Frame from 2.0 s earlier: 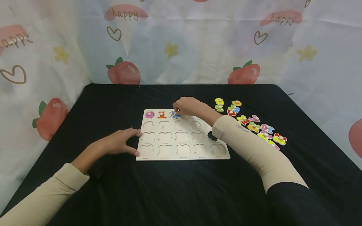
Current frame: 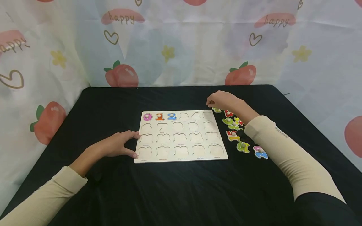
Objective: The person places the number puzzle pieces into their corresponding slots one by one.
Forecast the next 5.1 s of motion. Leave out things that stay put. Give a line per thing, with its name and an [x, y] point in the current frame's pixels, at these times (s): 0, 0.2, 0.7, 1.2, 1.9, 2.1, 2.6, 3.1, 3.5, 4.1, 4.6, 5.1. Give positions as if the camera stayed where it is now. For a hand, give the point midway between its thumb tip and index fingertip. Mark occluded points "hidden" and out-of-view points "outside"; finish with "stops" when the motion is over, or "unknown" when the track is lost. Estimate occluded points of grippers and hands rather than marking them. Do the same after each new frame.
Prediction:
green number 3 puzzle piece: [217, 110] [217, 110] [216, 110] [217, 110] [215, 110] [213, 110] [206, 112] [199, 112] [194, 114] [188, 115] [184, 115] [184, 116]
right hand: [214, 107] [218, 107] [220, 109] [223, 109] [224, 110] [220, 110] [213, 112] [205, 112] [200, 114] [194, 115] [190, 116] [190, 116]

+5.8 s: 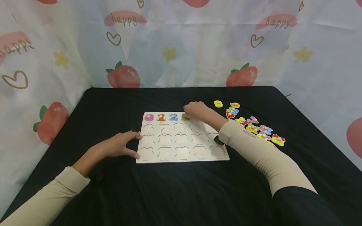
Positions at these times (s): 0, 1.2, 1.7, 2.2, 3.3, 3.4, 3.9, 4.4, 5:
right hand: [192, 116] [227, 109] [240, 108] [244, 109] [242, 111] [243, 111] [242, 109] [242, 110] [235, 115]

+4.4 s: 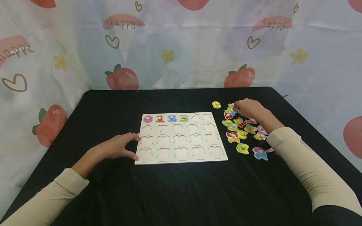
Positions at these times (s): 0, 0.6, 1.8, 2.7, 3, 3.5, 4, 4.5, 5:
red number 4 puzzle piece: [228, 116] [228, 115] [207, 117] [198, 117] stops
right hand: [239, 110] [233, 116] [212, 118] [204, 118] stops

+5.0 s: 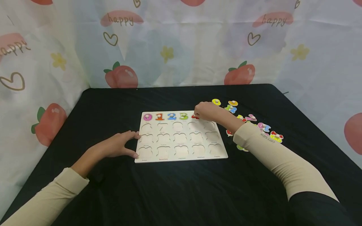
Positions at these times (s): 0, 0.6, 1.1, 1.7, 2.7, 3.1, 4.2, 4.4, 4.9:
right hand: [202, 117] [202, 116] [202, 115] [204, 113] [220, 109] [224, 108] [234, 110] stops

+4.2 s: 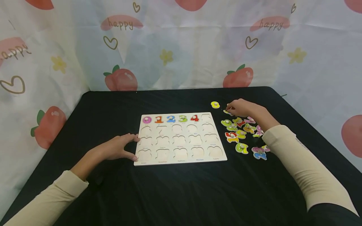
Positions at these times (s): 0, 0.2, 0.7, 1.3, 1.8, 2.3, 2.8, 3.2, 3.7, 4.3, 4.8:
right hand: [233, 112] [234, 112] [233, 112] [235, 113] [241, 116] [248, 115] [249, 115] [254, 117] [255, 118] [253, 116] [254, 120]

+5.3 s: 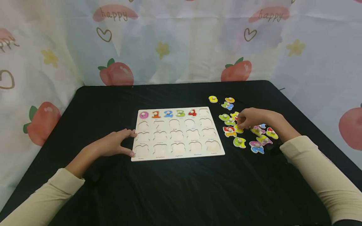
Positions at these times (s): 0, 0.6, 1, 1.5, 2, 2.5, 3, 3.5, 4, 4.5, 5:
yellow number 5 puzzle piece: [239, 129] [240, 123] [227, 118] [213, 115] [209, 116] [207, 114] [205, 113] stops
right hand: [244, 128] [247, 122] [234, 118] [220, 115] [215, 116] [213, 114] [210, 112] [210, 112] [210, 113] [227, 100] [240, 99]

